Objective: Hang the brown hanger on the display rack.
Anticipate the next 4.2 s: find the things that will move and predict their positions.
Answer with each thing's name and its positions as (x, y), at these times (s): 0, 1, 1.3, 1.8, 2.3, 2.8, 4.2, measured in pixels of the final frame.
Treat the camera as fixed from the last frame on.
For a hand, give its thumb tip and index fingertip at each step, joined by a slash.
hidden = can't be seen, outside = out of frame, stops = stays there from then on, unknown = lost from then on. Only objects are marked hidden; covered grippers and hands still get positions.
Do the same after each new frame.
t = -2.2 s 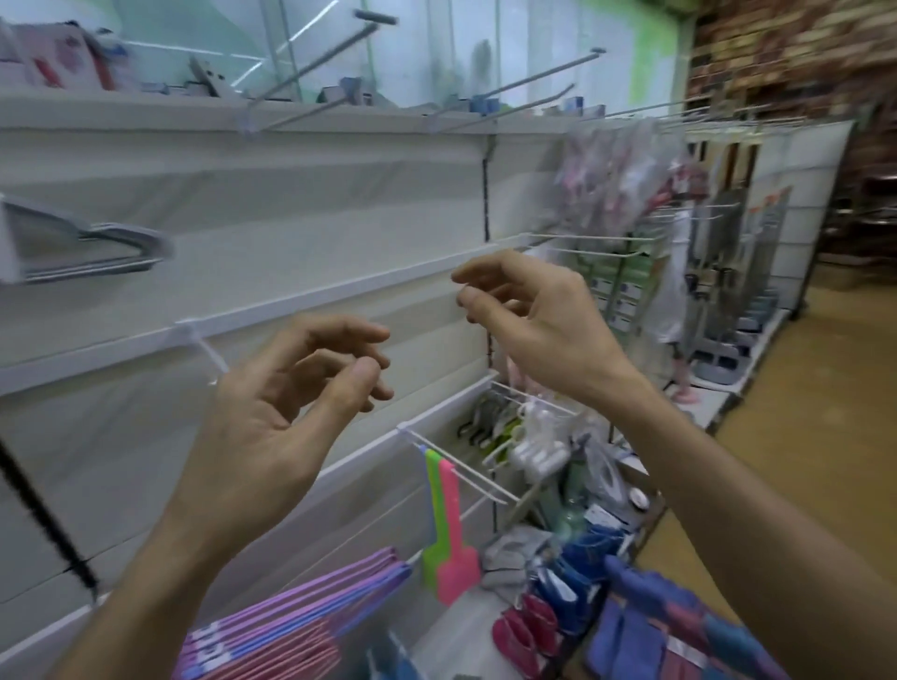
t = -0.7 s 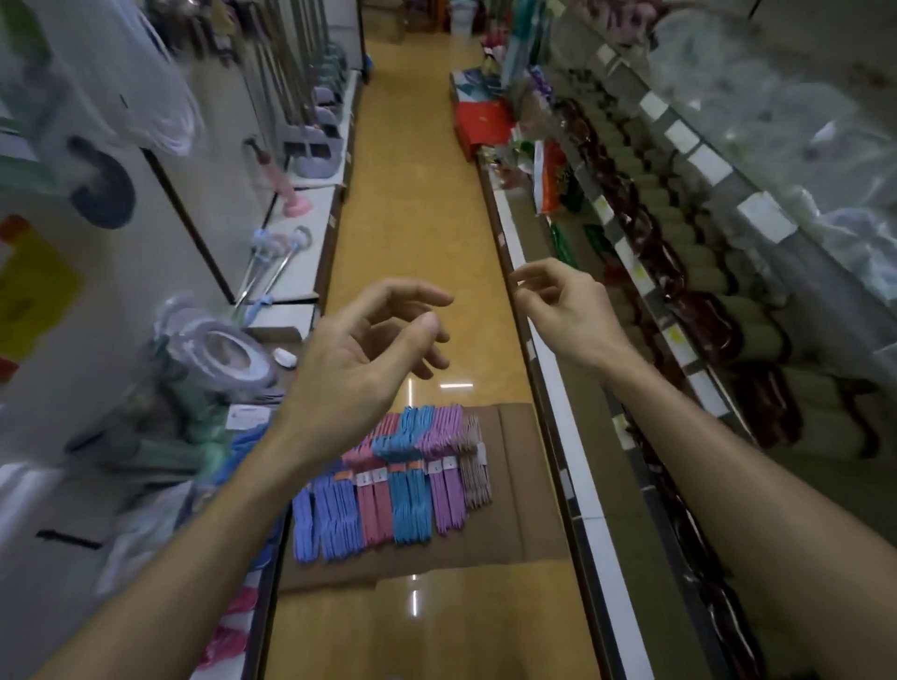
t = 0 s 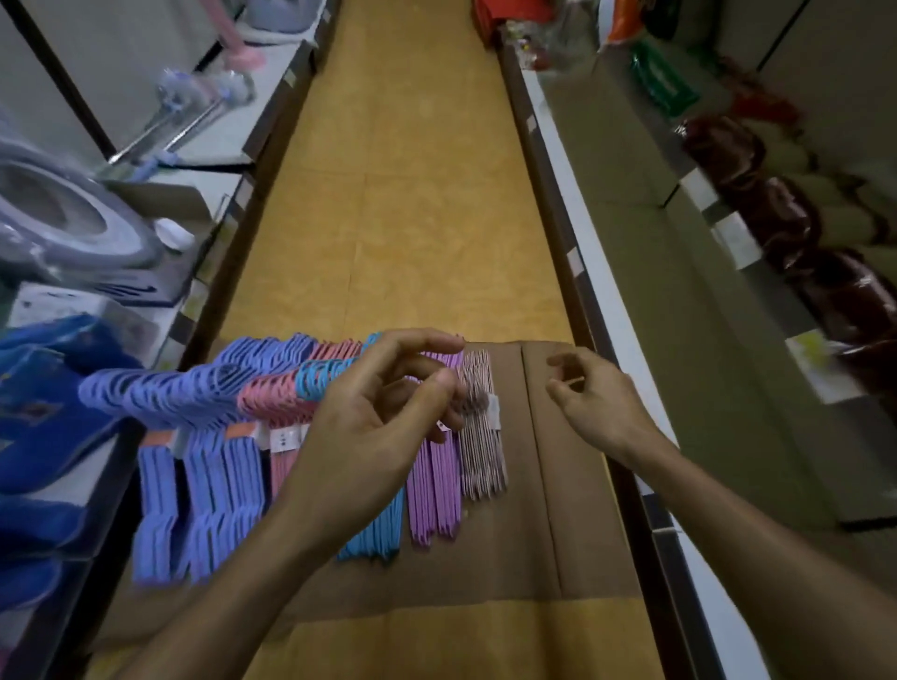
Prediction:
bundle of brown hangers: (479, 421) (475, 423) (495, 409) (512, 398) (470, 417) (455, 337) hidden
left hand: (444, 377)/(460, 350) (446, 431)/(450, 419) (456, 434)/(460, 424) (468, 421)/(460, 410) (416, 382)/(445, 391) (377, 304)/(409, 321) unknown
right hand: (550, 376)/(549, 357) (456, 441)/(479, 427) (491, 436)/(515, 409) (513, 427)/(532, 392) (485, 457)/(489, 417) (495, 358)/(497, 360) unknown

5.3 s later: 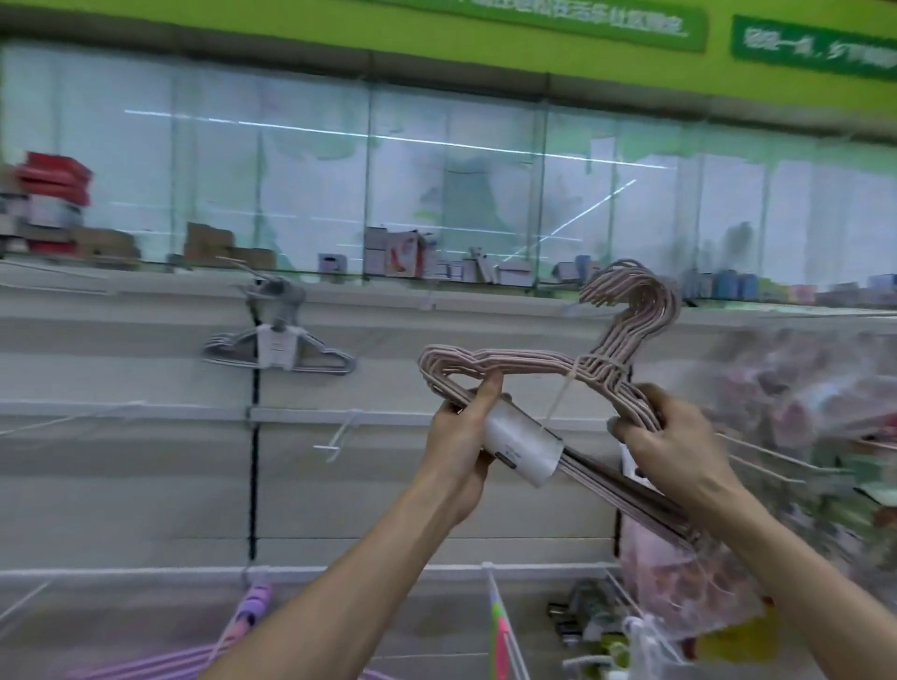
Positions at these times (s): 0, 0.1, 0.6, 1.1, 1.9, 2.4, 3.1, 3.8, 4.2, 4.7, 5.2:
bundle of brown hangers: (568, 407) (514, 403) (228, 383) (50, 380) (68, 331) (68, 322) (84, 341) (85, 338) (91, 338) (50, 335) (50, 335)
left hand: (504, 380)/(498, 389) (451, 375)/(449, 383) (165, 360)/(173, 369) outside outside outside (14, 361)/(26, 351) (60, 332)/(75, 314) (65, 333)/(82, 318) (20, 330)/(29, 319) (60, 344)/(68, 343)
right hand: (611, 425)/(607, 408) (557, 417)/(555, 401) (279, 394)/(277, 369) (111, 392)/(106, 383) (104, 330)/(102, 326) (101, 320)/(99, 318) (112, 333)/(109, 334) (121, 334)/(114, 321) (117, 332)/(124, 323) (95, 330)/(118, 317) (151, 347)/(167, 344)

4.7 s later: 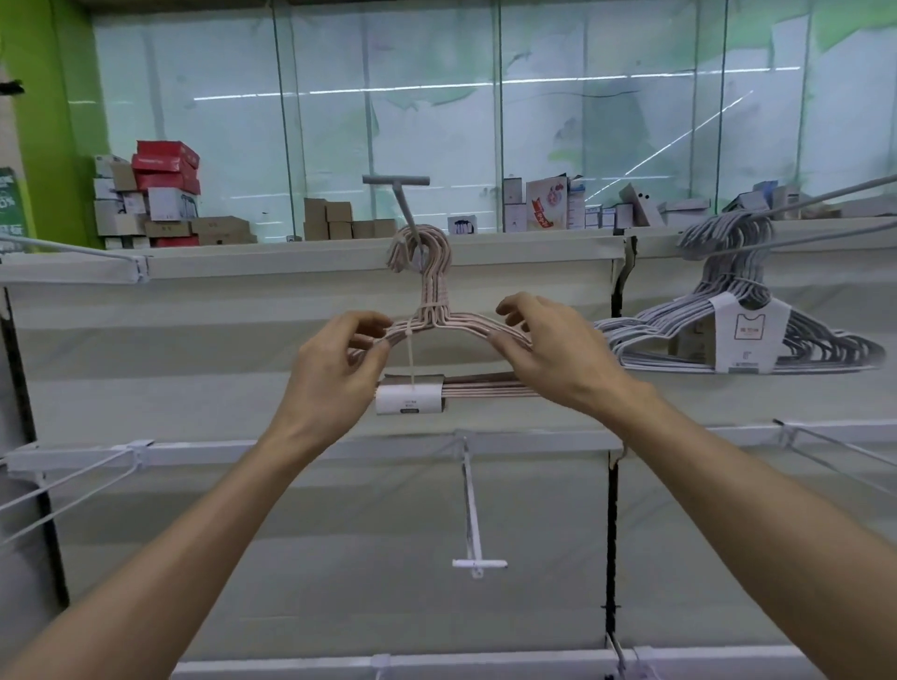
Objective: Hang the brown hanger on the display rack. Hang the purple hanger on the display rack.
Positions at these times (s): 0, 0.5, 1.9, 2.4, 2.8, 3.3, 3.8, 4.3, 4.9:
left hand: (385, 340)/(392, 321) (578, 368)/(593, 364) unknown
right hand: (489, 330)/(498, 304) (720, 356)/(712, 346) unknown

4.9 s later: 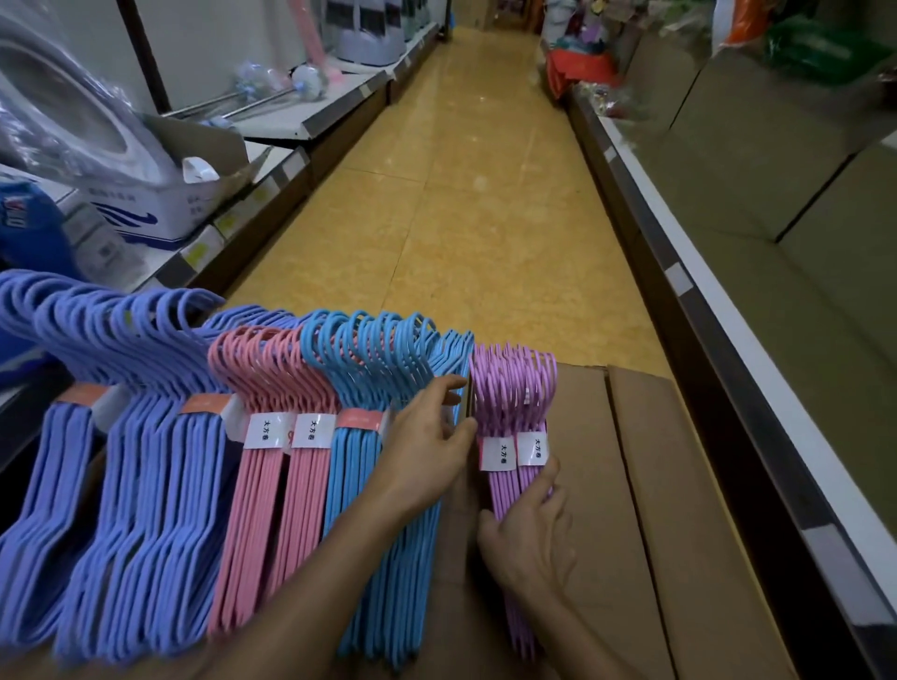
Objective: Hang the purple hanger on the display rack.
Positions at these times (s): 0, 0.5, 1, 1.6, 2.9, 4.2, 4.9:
bundle of purple hangers: (516, 470) (574, 448) (610, 426) (589, 420) hidden hidden hidden
left hand: (472, 412)/(471, 375) (475, 414)/(473, 391) (521, 371)/(488, 360) (436, 264)/(473, 302) unknown
right hand: (484, 505)/(562, 457) (579, 480)/(618, 435) (657, 512)/(695, 422) (700, 541)/(743, 428) unknown

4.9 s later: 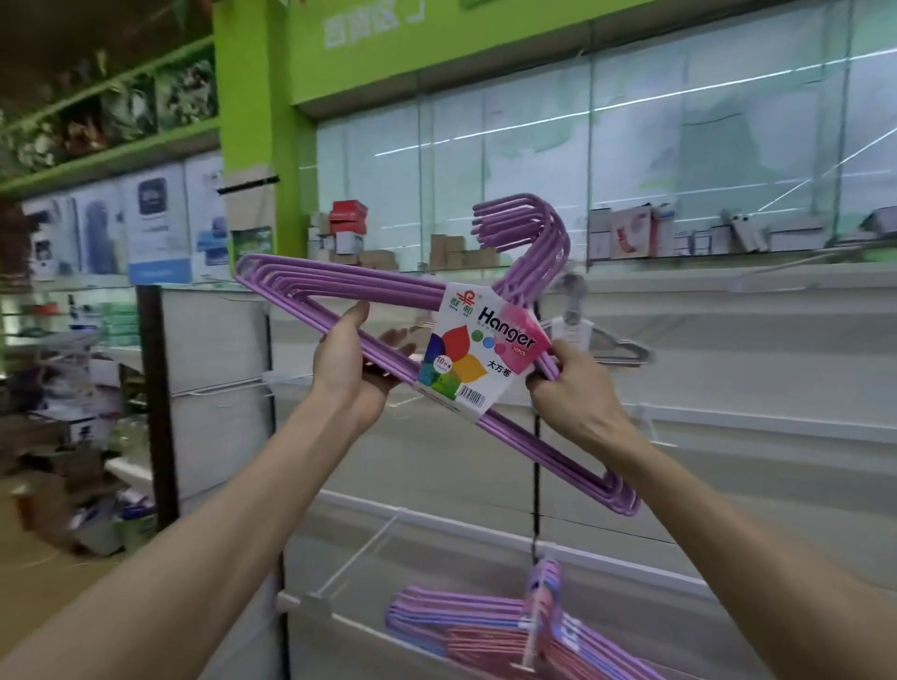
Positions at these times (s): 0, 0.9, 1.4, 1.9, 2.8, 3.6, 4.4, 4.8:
bundle of purple hangers: (476, 351) (227, 341) (238, 331) (259, 323) (277, 329) (295, 337) (274, 337) (274, 337)
left hand: (378, 304)/(377, 310) (149, 325)/(152, 327) (170, 318)/(170, 320) (202, 327)/(201, 325) (237, 344)/(243, 339) (264, 350)/(265, 348) (222, 343)/(232, 347) (249, 365)/(267, 367)
right hand: (538, 378)/(522, 363) (270, 359)/(268, 347) (275, 344)/(268, 338) (294, 328)/(289, 323) (300, 328)/(298, 328) (316, 337)/(315, 333) (288, 327)/(295, 320) (315, 336)/(320, 331)

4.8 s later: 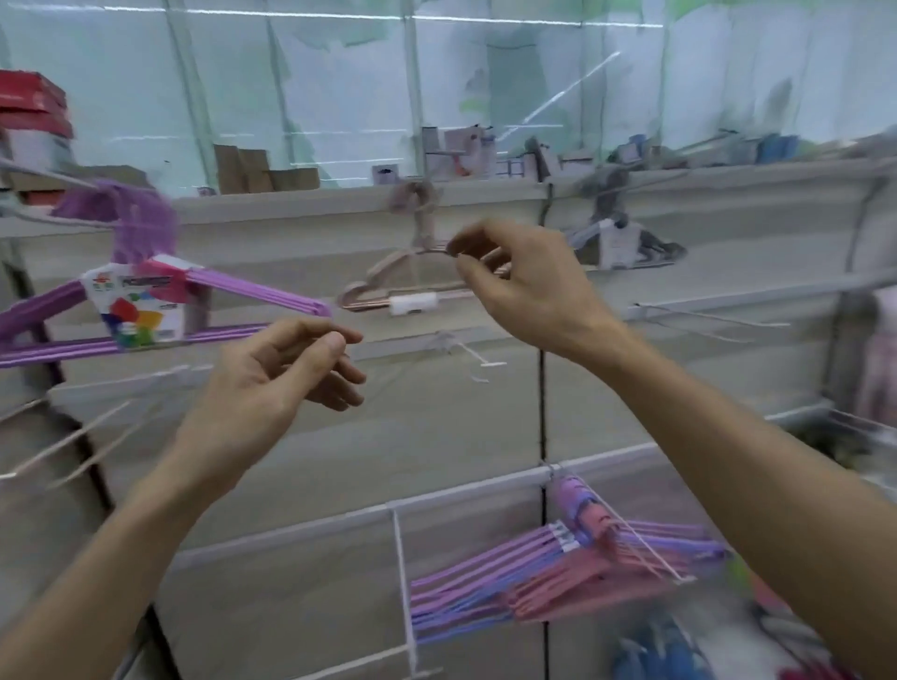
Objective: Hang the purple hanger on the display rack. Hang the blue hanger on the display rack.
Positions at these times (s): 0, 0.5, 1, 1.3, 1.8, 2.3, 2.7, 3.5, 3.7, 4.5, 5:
left hand: (334, 344)/(358, 341) outside outside outside outside outside outside outside outside outside outside
right hand: (461, 257)/(449, 248) outside outside outside outside outside outside outside outside outside outside

